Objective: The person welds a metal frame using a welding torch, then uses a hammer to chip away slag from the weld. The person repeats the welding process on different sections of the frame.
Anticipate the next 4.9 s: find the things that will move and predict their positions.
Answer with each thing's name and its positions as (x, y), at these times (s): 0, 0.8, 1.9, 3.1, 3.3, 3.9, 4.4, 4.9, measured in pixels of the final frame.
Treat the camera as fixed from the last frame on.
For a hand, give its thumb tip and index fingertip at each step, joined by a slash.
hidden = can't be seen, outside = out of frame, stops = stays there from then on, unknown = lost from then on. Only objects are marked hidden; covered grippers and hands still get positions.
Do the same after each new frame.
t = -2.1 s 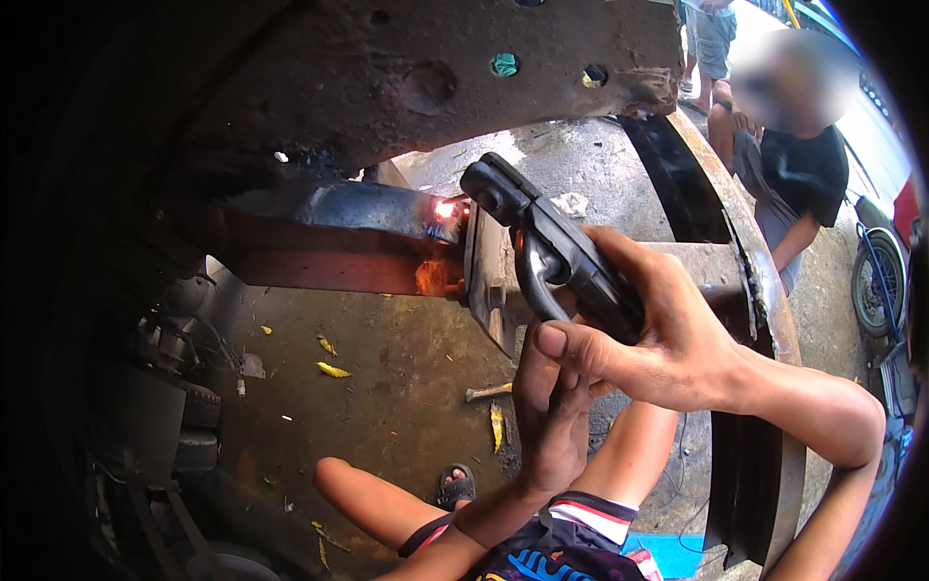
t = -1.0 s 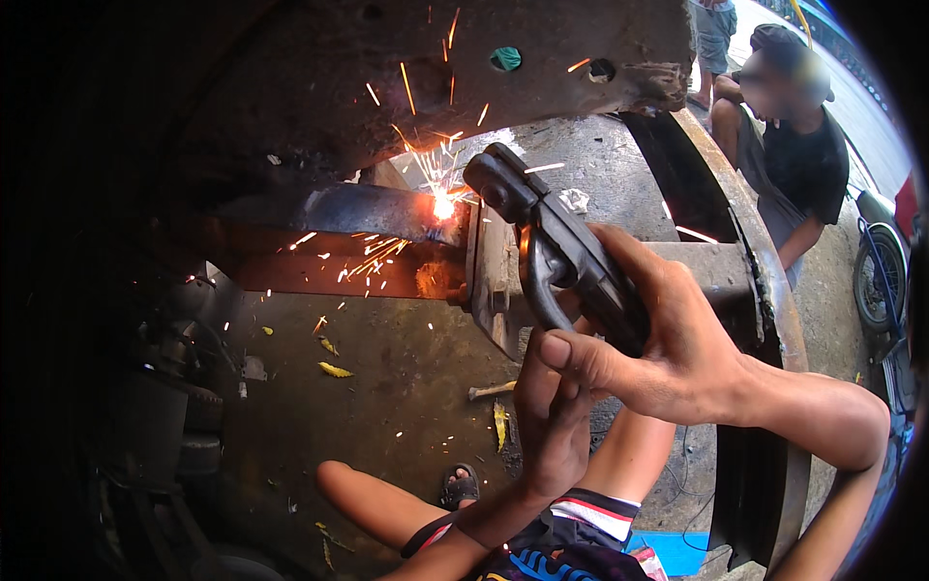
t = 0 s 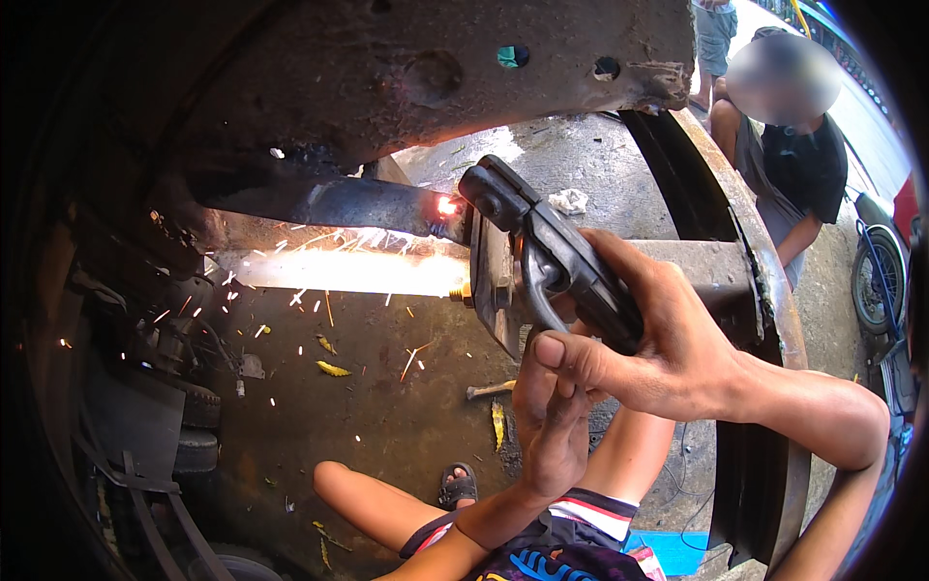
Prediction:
left hand: (567, 389)/(549, 303) (569, 388)/(547, 295) (556, 390)/(552, 312) (557, 385)/(538, 296) (555, 386)/(539, 305) (543, 393)/(540, 318) (561, 373)/(556, 302) (559, 387)/(540, 302)
right hand: (552, 364)/(558, 265) (548, 366)/(558, 257) (549, 357)/(551, 263) (544, 360)/(549, 264) (545, 363)/(550, 265) (538, 362)/(537, 269) (550, 352)/(560, 254) (543, 365)/(555, 251)

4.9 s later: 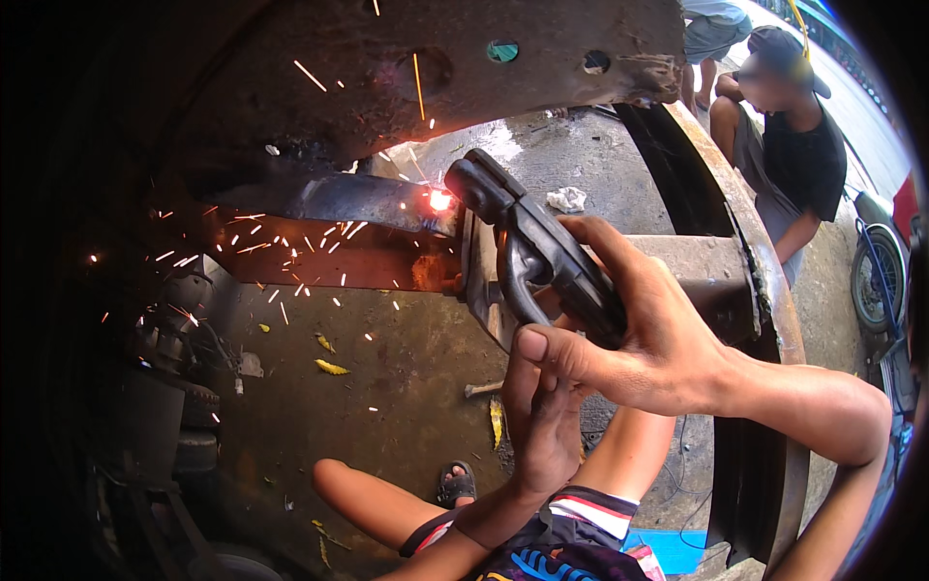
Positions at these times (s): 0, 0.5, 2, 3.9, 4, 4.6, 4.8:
left hand: (552, 380)/(535, 298) (547, 380)/(534, 296) (552, 396)/(537, 311) (558, 381)/(543, 298) (560, 382)/(544, 297) (579, 357)/(557, 281) (567, 361)/(558, 283)
right hand: (536, 357)/(549, 247) (532, 361)/(542, 253) (538, 375)/(559, 273) (540, 362)/(562, 252) (540, 362)/(562, 251) (553, 325)/(560, 230) (549, 315)/(558, 234)

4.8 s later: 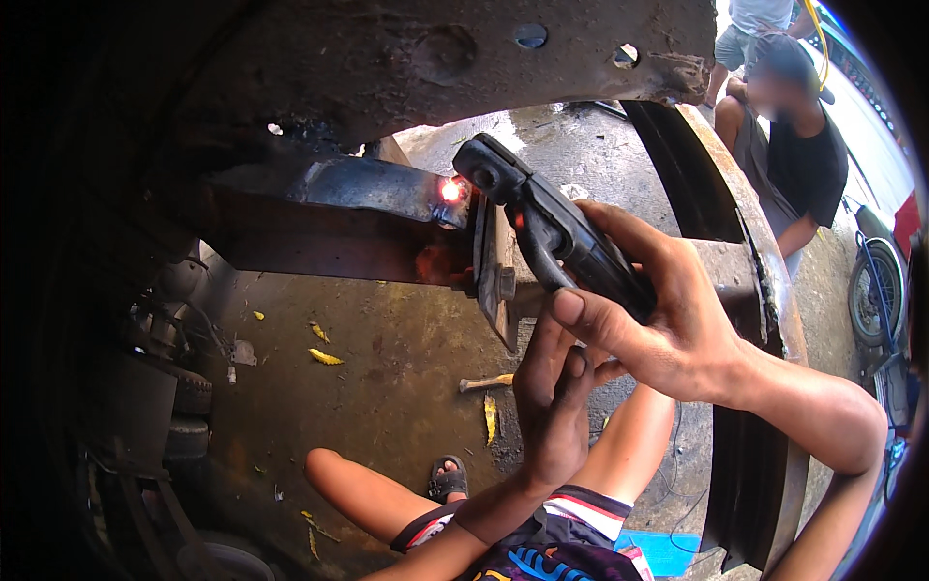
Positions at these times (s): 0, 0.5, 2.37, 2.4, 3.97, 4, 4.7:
left hand: (576, 358)/(565, 278) (600, 393)/(568, 279) (587, 400)/(569, 308) (588, 403)/(565, 306) (588, 398)/(579, 309) (587, 398)/(579, 309) (575, 399)/(568, 310)
right hand: (562, 309)/(570, 226) (573, 296)/(574, 225) (565, 326)/(571, 234) (565, 331)/(571, 235) (564, 317)/(578, 231) (563, 319)/(577, 231) (549, 341)/(564, 229)

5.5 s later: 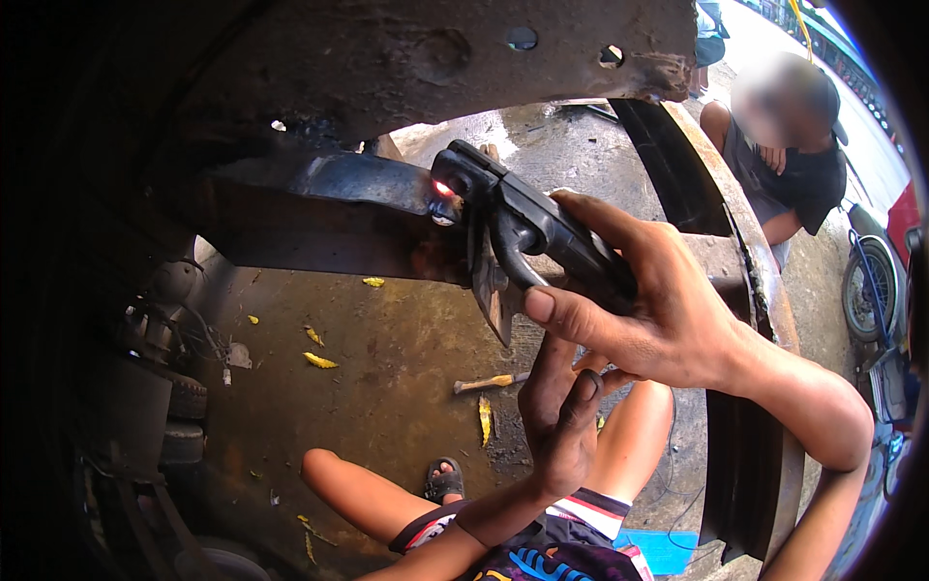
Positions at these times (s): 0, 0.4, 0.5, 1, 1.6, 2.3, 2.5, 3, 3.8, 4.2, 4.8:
black welding electrode holder: (533, 219) (534, 224) (533, 224) (605, 213) (620, 233) (650, 282) (625, 289) (605, 325) (642, 431) (659, 432) (658, 435)
left hand: (585, 378)/(570, 290) (589, 381)/(571, 294) (586, 385)/(563, 298) (584, 398)/(593, 327) outside (271, 485)/(262, 474) (262, 454)/(248, 442) (238, 446)/(240, 435) (508, 348)/(521, 357) (513, 347)/(522, 355) (528, 359)/(538, 366)
right hand: (541, 318)/(562, 220) (541, 317)/(563, 222) (544, 305)/(565, 217) (570, 255)/(600, 221) (616, 278)/(630, 198) (646, 258)/(659, 216) (627, 246)/(647, 224) (619, 282)/(647, 267) (661, 438)/(684, 435) (656, 445)/(686, 435) (643, 454)/(662, 434)

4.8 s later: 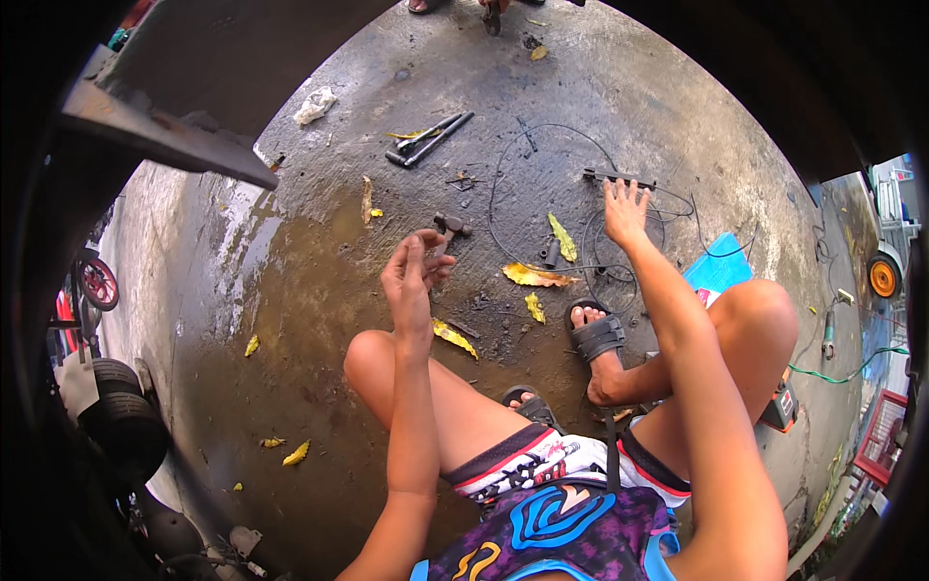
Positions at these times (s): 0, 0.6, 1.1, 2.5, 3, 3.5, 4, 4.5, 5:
ball-peen hammer: (440, 244) (440, 244) (433, 266) hidden hidden hidden hidden hidden hidden
left hand: (404, 238)/(425, 234) (396, 226)/(405, 230) (419, 308)/(402, 298) outside/(177, 576) (236, 534)/(224, 492) (328, 407)/(330, 406) (324, 398)/(326, 395) (323, 393)/(325, 389) (319, 393)/(323, 387)
right hand: (611, 212)/(607, 180) (576, 215)/(581, 204) (541, 234)/(541, 226) (316, 407)/(266, 332) (283, 346)/(241, 230) (308, 373)/(248, 274) (284, 328)/(265, 238) (286, 337)/(263, 237) (287, 420)/(239, 347)

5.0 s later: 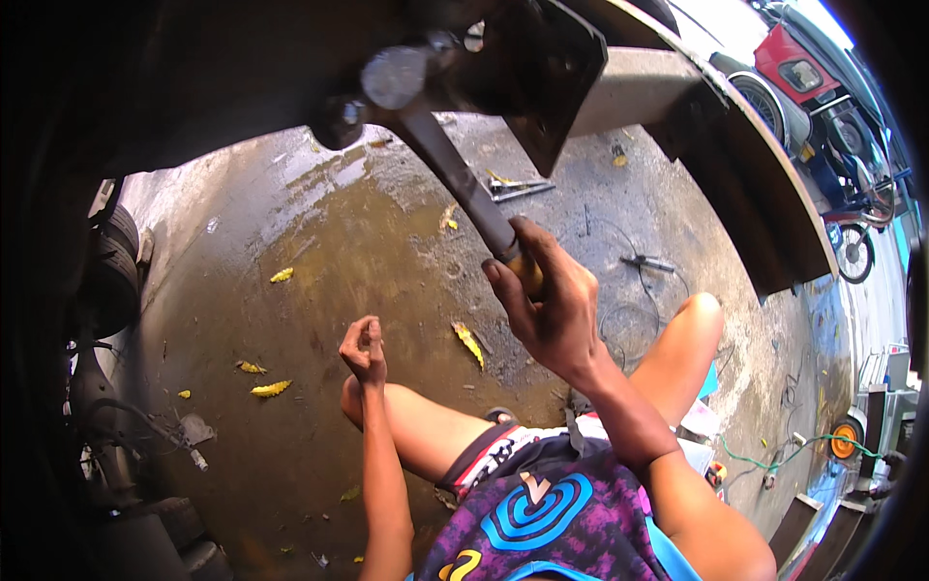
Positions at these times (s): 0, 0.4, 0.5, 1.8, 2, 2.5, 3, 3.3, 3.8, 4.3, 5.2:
ball-peen hammer: (467, 192) (517, 219) (513, 224) (495, 183) (519, 169) (494, 180) (511, 171) (487, 190) (548, 212) (660, 163) (526, 128)
right hand: (492, 271)/(515, 221) (531, 291)/(552, 246) (529, 294)/(549, 249) (503, 246)/(519, 208) (508, 220)/(517, 196) (500, 238)/(509, 218) (501, 224)/(511, 203) (496, 247)/(511, 219) (541, 266)/(526, 250) (637, 232)/(632, 196) (498, 167)/(485, 181)

